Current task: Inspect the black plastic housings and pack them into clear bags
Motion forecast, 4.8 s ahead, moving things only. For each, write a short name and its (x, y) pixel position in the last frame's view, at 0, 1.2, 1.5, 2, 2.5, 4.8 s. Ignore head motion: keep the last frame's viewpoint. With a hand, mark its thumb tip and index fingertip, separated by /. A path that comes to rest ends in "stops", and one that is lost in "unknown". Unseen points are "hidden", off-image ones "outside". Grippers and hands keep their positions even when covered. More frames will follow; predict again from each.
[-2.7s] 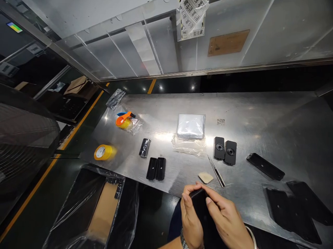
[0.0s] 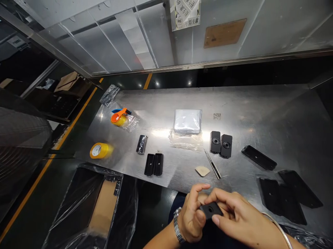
black plastic housing: (210, 211) (214, 220) (212, 223) (214, 228) (216, 229) (220, 242)
right hand: (214, 217)/(208, 209) (217, 222)/(210, 212) (217, 214)/(209, 217) (214, 213)/(212, 218) (215, 211)/(209, 215) (228, 241)/(223, 233)

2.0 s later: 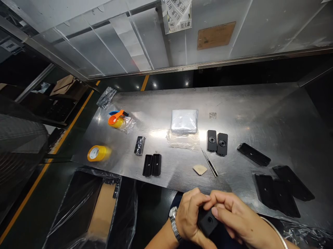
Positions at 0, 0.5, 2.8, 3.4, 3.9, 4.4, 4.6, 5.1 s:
black plastic housing: (208, 222) (210, 223) (214, 235) (214, 238) (218, 241) (218, 241) (219, 242) (207, 214)
right hand: (208, 207)/(207, 212) (209, 206)/(204, 210) (221, 234)/(217, 227) (219, 241)/(218, 237) (219, 236)/(223, 240) (218, 233)/(225, 238) (215, 216)/(226, 228) (215, 201)/(212, 210)

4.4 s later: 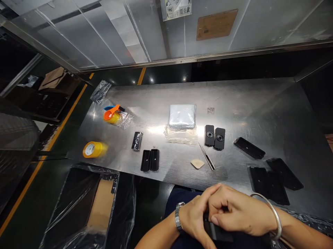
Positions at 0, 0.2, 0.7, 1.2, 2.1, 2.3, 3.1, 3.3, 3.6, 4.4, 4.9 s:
black plastic housing: (217, 230) (218, 231) (206, 205) (200, 208) (205, 224) (207, 226) (215, 223) (218, 225) (223, 230) (217, 225) (217, 223)
right hand: (216, 223)/(224, 227) (214, 207)/(225, 218) (213, 193)/(211, 202) (210, 198)/(200, 196) (221, 247)/(209, 219) outside/(204, 217) (230, 237)/(210, 205) (230, 234)/(208, 214) (232, 242)/(222, 229) (231, 239)/(214, 221) (224, 223)/(217, 219)

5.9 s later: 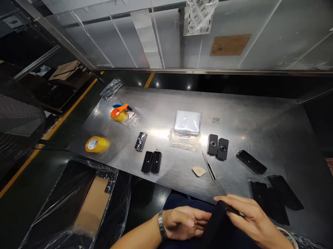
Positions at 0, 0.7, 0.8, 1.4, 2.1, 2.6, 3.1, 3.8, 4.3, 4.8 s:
black plastic housing: (216, 225) (201, 210) (201, 210) (203, 207) (199, 203) (192, 189) (197, 202) (198, 188) (196, 194) (190, 187)
left hand: (197, 236)/(222, 226) (191, 187)/(217, 237) (193, 187)/(219, 231) (196, 187)/(206, 188) (191, 178)/(209, 185) (180, 172)/(198, 181) (189, 179)/(199, 179) (184, 173)/(188, 176) (170, 169)/(181, 165) unknown
right hand: (225, 209)/(214, 203) (223, 199)/(212, 186) (219, 206)/(209, 189) (219, 187)/(209, 176) (211, 180)/(204, 168) (193, 235)/(183, 205) (206, 209)/(198, 185) (205, 189)/(199, 176) (207, 201)/(207, 186) (194, 183)/(192, 183)

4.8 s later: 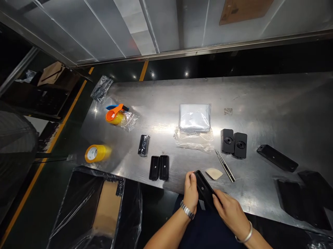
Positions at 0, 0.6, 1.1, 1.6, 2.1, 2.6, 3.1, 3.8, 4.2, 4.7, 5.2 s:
black plastic housing: (206, 192) (199, 177) stops
clear plastic bag: hidden hidden (195, 138) (193, 142) (194, 144) (202, 149) (210, 157) (210, 164) (209, 166) (206, 163) (201, 164)
right hand: (214, 195)/(211, 194) (200, 157)/(198, 155) (192, 143)/(192, 139) (196, 148)/(192, 147) (196, 147)/(193, 145) (212, 152)/(211, 153) (213, 160)/(211, 161) (225, 161)/(222, 167) (220, 164)/(219, 170) (212, 164)/(211, 169) (206, 165)/(205, 167)

